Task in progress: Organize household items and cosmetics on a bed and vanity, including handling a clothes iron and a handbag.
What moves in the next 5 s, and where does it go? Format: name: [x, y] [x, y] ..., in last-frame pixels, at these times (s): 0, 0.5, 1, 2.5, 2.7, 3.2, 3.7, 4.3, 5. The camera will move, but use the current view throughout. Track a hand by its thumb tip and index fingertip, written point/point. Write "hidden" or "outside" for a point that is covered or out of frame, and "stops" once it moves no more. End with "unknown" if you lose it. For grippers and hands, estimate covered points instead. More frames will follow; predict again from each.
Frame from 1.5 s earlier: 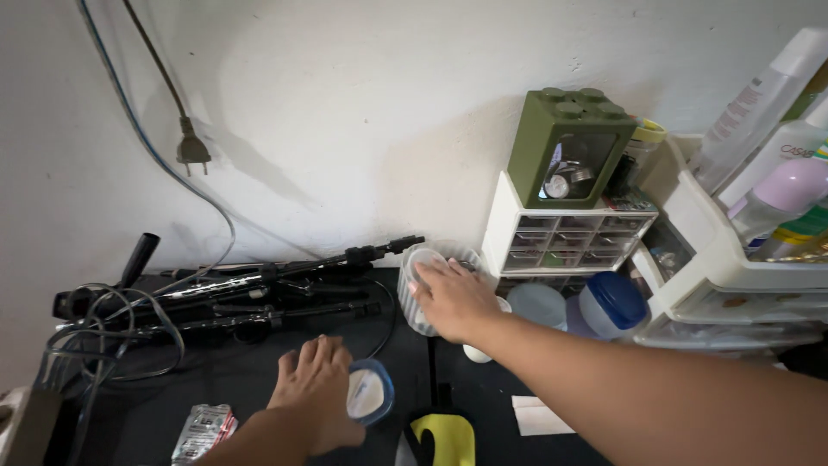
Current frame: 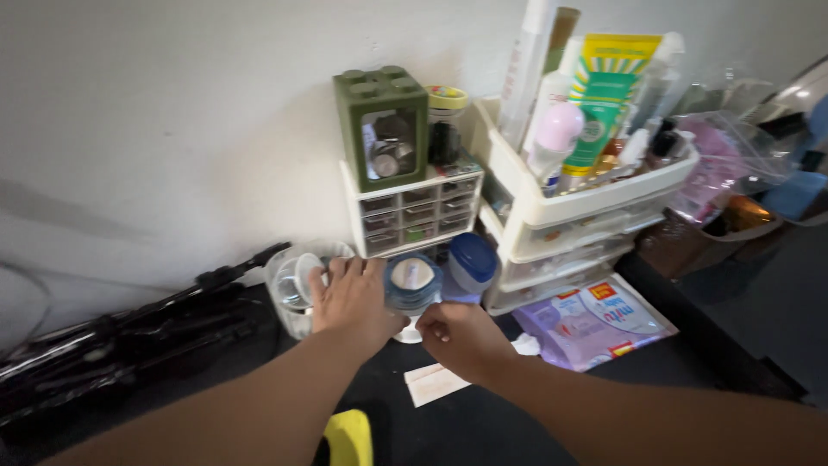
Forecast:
jar with blue lid: [411, 282] [381, 286] stops
silver foil medicine strips: outside outside outside outside outside [235, 327] [418, 371] [395, 355] [347, 391]
yellow and gray cloth: [347, 440] [347, 440] [347, 440] [347, 440] [347, 440] [347, 440] [347, 440] outside [245, 397]
left hand: [401, 326]/[378, 265] [312, 322]/[292, 283] outside outside outside [184, 346]/[202, 347] [335, 388]/[331, 406] [313, 463]/outside [182, 396]/[213, 404]
right hand: [426, 333]/[424, 326] [392, 354]/[397, 349] outside [21, 461]/[11, 460] outside [220, 338]/[223, 343] [440, 363]/[432, 363] [407, 347]/[410, 350] [245, 343]/[256, 376]

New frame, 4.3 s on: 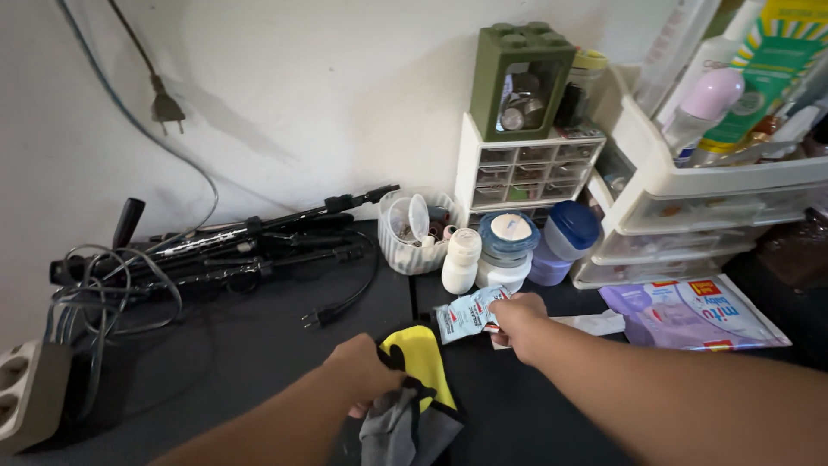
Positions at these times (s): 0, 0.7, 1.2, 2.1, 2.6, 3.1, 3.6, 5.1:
silver foil medicine strips: [471, 315] [425, 338] [425, 338] [425, 338] [425, 338] [425, 338] hidden hidden
yellow and gray cloth: [410, 399] [353, 320] [225, 342] [128, 389] [80, 379] [77, 360] [24, 277] [121, 458]
left hand: [411, 379]/[378, 393] [323, 302]/[342, 314] [133, 372]/[151, 346] outside outside outside outside outside
right hand: [488, 307]/[489, 312] [374, 269]/[374, 300] [268, 304]/[266, 297] [194, 277]/[213, 290] [184, 325]/[184, 331] [183, 327]/[152, 338] [122, 266]/[115, 294] [210, 378]/[205, 359]

